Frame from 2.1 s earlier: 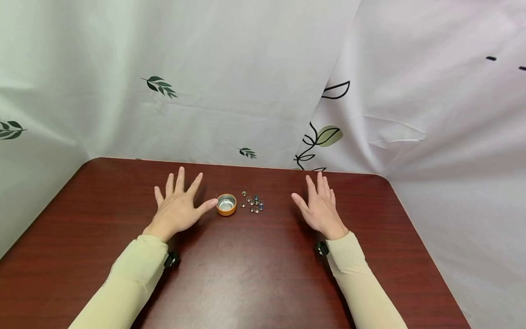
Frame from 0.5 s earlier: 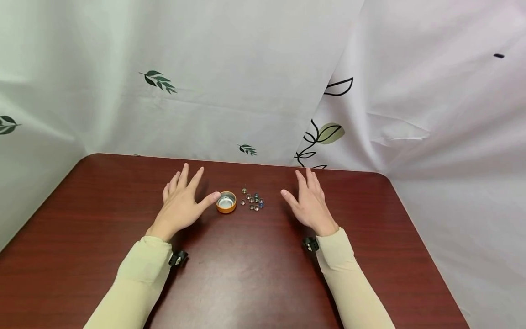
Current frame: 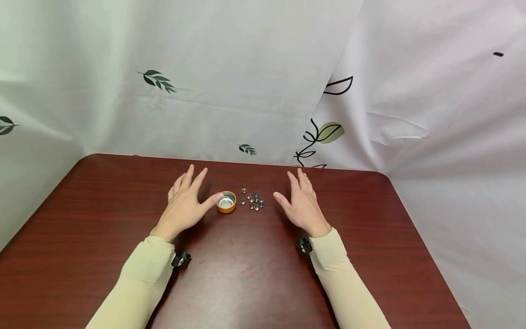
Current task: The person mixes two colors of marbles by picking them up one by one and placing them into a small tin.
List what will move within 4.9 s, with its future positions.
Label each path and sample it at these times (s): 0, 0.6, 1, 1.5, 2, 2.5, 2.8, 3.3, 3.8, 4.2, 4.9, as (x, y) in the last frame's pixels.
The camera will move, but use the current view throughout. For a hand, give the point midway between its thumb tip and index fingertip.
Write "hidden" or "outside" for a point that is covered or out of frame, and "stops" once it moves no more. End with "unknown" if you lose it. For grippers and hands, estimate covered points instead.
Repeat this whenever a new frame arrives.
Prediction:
left hand: (208, 181) (213, 185) (215, 189) (219, 195) (221, 197) stops
right hand: (279, 183) (275, 185) (272, 187) (267, 193) (263, 202) (261, 204) (261, 205) (260, 204) (260, 205) (262, 208) (265, 212)

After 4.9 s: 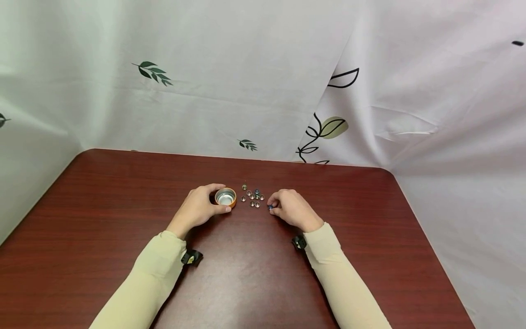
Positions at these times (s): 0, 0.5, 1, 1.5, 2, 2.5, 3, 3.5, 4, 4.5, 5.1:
dark blue glass marble: (270, 207) (270, 208) (271, 206) (269, 205) (269, 202) (262, 198) (254, 196) (244, 195) (237, 194) (232, 195) (230, 198)
right hand: (266, 210) (266, 210) (266, 209) (264, 209) (263, 206) (257, 202) (248, 200) (237, 199) (229, 198) (225, 199) (223, 201)

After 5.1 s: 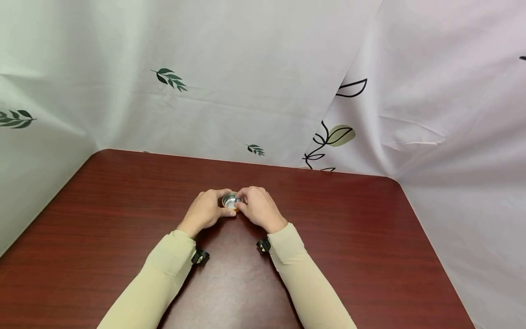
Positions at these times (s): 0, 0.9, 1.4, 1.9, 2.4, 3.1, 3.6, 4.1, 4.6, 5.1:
dark blue glass marble: (238, 200) (228, 206) stops
right hand: (230, 203) (237, 201) (243, 197) (254, 191) (261, 189) (264, 195) (264, 198) (264, 200) stops

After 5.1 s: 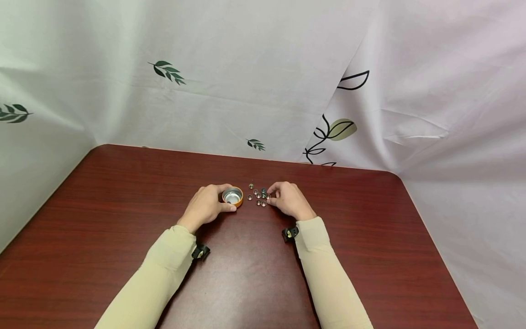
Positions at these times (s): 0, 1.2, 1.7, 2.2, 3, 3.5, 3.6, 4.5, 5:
clear glass marble: (269, 196) (270, 195) (269, 192) (268, 190) (265, 188) (263, 188) (260, 189) (253, 190) (251, 191)
right hand: (263, 199) (265, 198) (264, 195) (263, 193) (261, 192) (257, 191) (256, 192) (247, 193) (245, 194)

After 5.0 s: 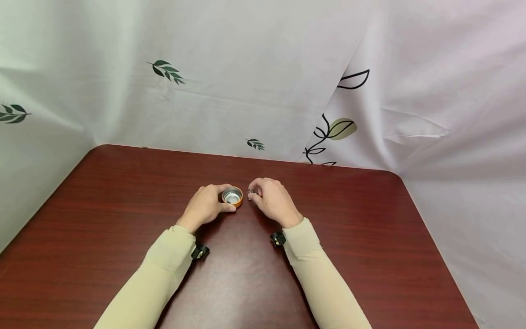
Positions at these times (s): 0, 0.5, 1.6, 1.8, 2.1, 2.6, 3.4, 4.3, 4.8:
clear glass marble: (251, 191) (247, 193) (237, 195) stops
right hand: (245, 194) (241, 197) (231, 197) (231, 197) (231, 198) (231, 198) (236, 193) (252, 182) (259, 179)

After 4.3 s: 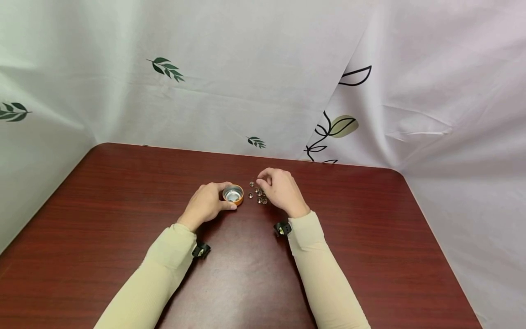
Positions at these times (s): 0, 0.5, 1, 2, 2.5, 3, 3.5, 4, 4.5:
right hand: (253, 181) (260, 177) (259, 180) (261, 187) stops

